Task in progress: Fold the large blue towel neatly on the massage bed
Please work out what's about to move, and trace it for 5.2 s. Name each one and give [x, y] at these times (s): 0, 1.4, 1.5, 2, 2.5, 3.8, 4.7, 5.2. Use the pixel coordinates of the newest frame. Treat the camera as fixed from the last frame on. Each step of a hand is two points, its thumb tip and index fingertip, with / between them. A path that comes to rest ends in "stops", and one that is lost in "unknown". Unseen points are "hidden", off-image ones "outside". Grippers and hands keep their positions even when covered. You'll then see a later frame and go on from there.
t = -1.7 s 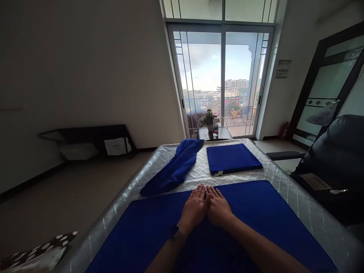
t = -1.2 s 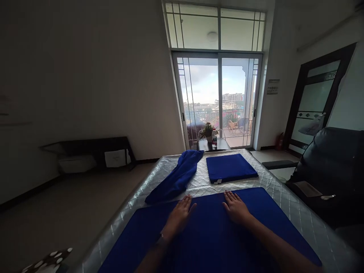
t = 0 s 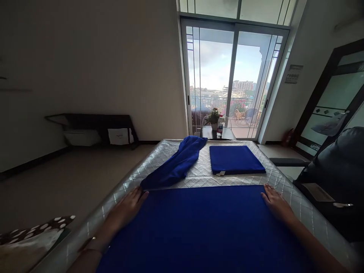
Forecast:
right hand: [264, 195]/[264, 186] [205, 204]/[204, 190] [205, 205]/[204, 191] [232, 198]/[234, 187] [262, 195]/[263, 187] unknown

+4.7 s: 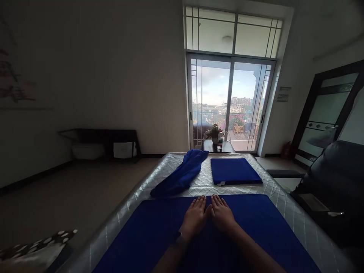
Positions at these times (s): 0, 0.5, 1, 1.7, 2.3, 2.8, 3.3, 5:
left hand: [209, 208]/[207, 198] [161, 208]/[162, 202] [152, 204]/[147, 198] [150, 206]/[145, 199] [151, 207]/[148, 199] [152, 205]/[145, 198] [209, 209]/[209, 198] unknown
right hand: [210, 207]/[211, 197] [259, 204]/[258, 196] [260, 203]/[261, 195] [261, 203]/[262, 195] [262, 203]/[262, 195] [263, 203]/[260, 197] [215, 207]/[214, 197] [260, 204]/[261, 195]

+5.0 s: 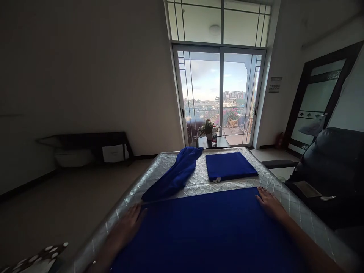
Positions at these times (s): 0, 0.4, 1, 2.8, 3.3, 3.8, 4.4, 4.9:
right hand: [257, 197]/[258, 188] [258, 197]/[258, 188] [209, 217]/[206, 202] [266, 208]/[267, 197] [267, 208]/[267, 197] [240, 215]/[235, 203] [203, 210]/[205, 198] [241, 198]/[242, 189]

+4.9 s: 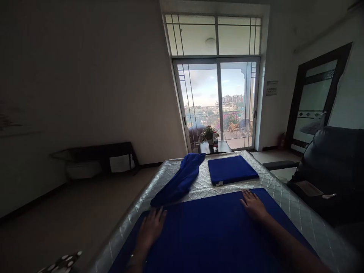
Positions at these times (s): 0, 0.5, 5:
right hand: [242, 199]/[243, 191] [260, 196]/[261, 189] [253, 213]/[250, 202]

